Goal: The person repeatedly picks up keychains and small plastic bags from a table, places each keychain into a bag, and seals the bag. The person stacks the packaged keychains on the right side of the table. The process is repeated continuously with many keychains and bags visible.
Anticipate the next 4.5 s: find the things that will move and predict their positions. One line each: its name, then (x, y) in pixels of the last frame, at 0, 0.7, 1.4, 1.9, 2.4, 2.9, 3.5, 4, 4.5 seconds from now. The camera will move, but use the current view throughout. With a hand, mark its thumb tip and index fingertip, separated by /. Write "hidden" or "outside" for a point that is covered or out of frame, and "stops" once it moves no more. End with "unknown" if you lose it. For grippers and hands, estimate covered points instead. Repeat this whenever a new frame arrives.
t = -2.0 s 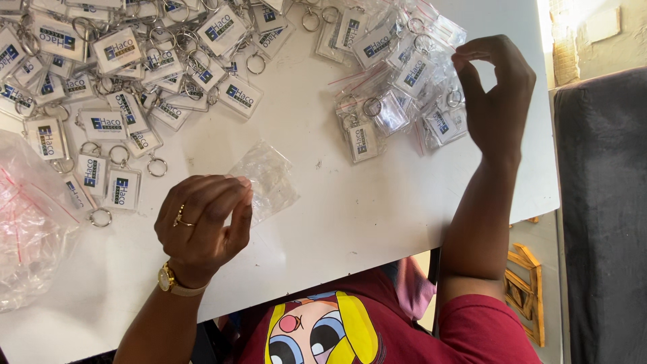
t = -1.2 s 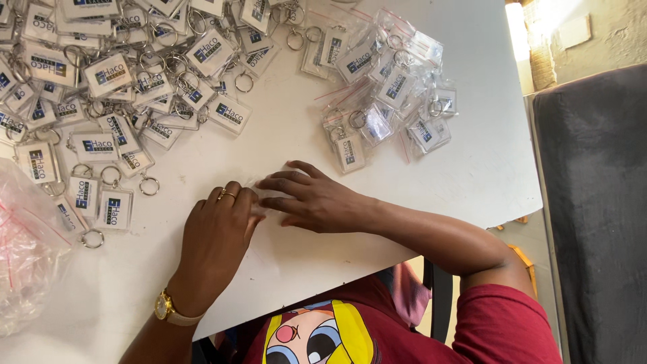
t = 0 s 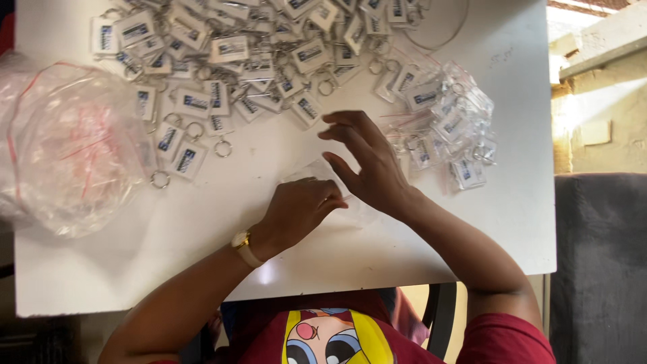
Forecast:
small clear zip bag: (346, 210) (349, 205) (352, 199) (355, 199) (357, 199) (333, 177) (339, 171) (340, 175) (345, 175)
acrylic Haco keychain: hidden hidden hidden hidden hidden (387, 141) (382, 154) (377, 149) (365, 151)
bunch of acrylic Haco keychains: (178, 151) (178, 151) hidden hidden hidden (394, 169) (382, 176) (380, 176) (387, 171)
left hand: (345, 200)/(336, 201) (337, 170)/(323, 177) (341, 169)/(327, 176) (344, 169)/(329, 176) (351, 174)/(334, 181) (339, 149)/(332, 151) (339, 150)/(335, 152) (346, 166)/(340, 170) (347, 169)/(337, 176)
right hand: (322, 152)/(319, 137) (203, 179)/(174, 142) (226, 172)/(179, 169) (227, 159)/(206, 145) (230, 128)/(210, 118) (388, 142)/(361, 126) (350, 164)/(353, 156) (350, 161)/(357, 157) (357, 162)/(366, 162)

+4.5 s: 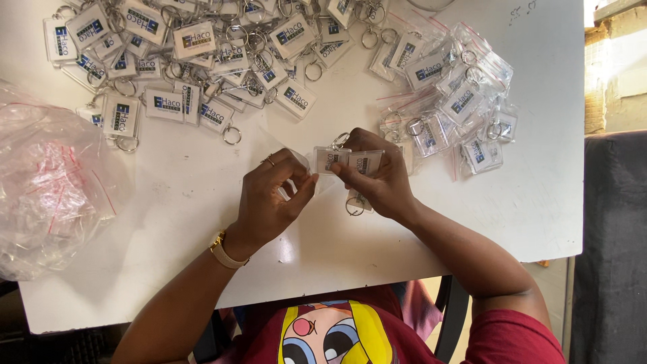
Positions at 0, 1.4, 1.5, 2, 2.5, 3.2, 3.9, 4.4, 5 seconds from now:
small clear zip bag: (315, 184) (304, 191) (298, 189) (307, 187) (304, 185) (304, 182) (297, 187) (301, 187) (307, 185)
acrylic Haco keychain: (332, 161) (314, 185) (308, 186) (316, 166) (320, 167) (324, 159) (285, 185) (287, 190) (286, 190)
bunch of acrylic Haco keychains: (363, 175) (358, 183) (356, 185) (360, 175) (356, 176) (358, 173) (346, 189) (353, 191) (371, 179)
left hand: (317, 176)/(307, 185) (298, 161)/(296, 164) (303, 172)/(302, 171) (300, 168)/(298, 165) (295, 162)/(294, 165) (300, 163)/(300, 168) (297, 163)/(292, 166) (312, 175)/(305, 181) (308, 177)/(305, 178)
right hand: (328, 168)/(339, 166) (325, 189)/(332, 187) (321, 189)/(330, 190) (329, 169)/(337, 172) (325, 174)/(339, 179) (325, 167)/(339, 173) (317, 180)/(318, 168) (322, 183)/(324, 175) (335, 173)/(340, 177)

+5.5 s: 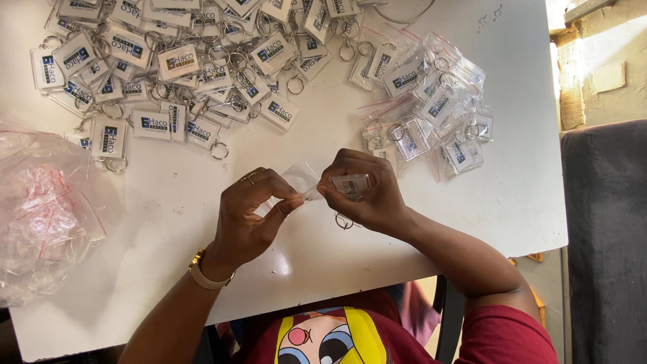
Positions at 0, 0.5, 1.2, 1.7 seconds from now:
small clear zip bag: (295, 196) (309, 197) (434, 163) (431, 177)
acrylic Haco keychain: (275, 204) (278, 202) (434, 173) (431, 181)
bunch of acrylic Haco keychains: (351, 188) (373, 179) (484, 109) (355, 198)
left hand: (298, 195)/(297, 203) (302, 193)/(304, 197) (301, 205)/(260, 168) (300, 180)/(284, 184)
right hand: (315, 188)/(321, 187) (337, 191)/(345, 186) (446, 109)/(465, 110) (333, 205)/(326, 189)

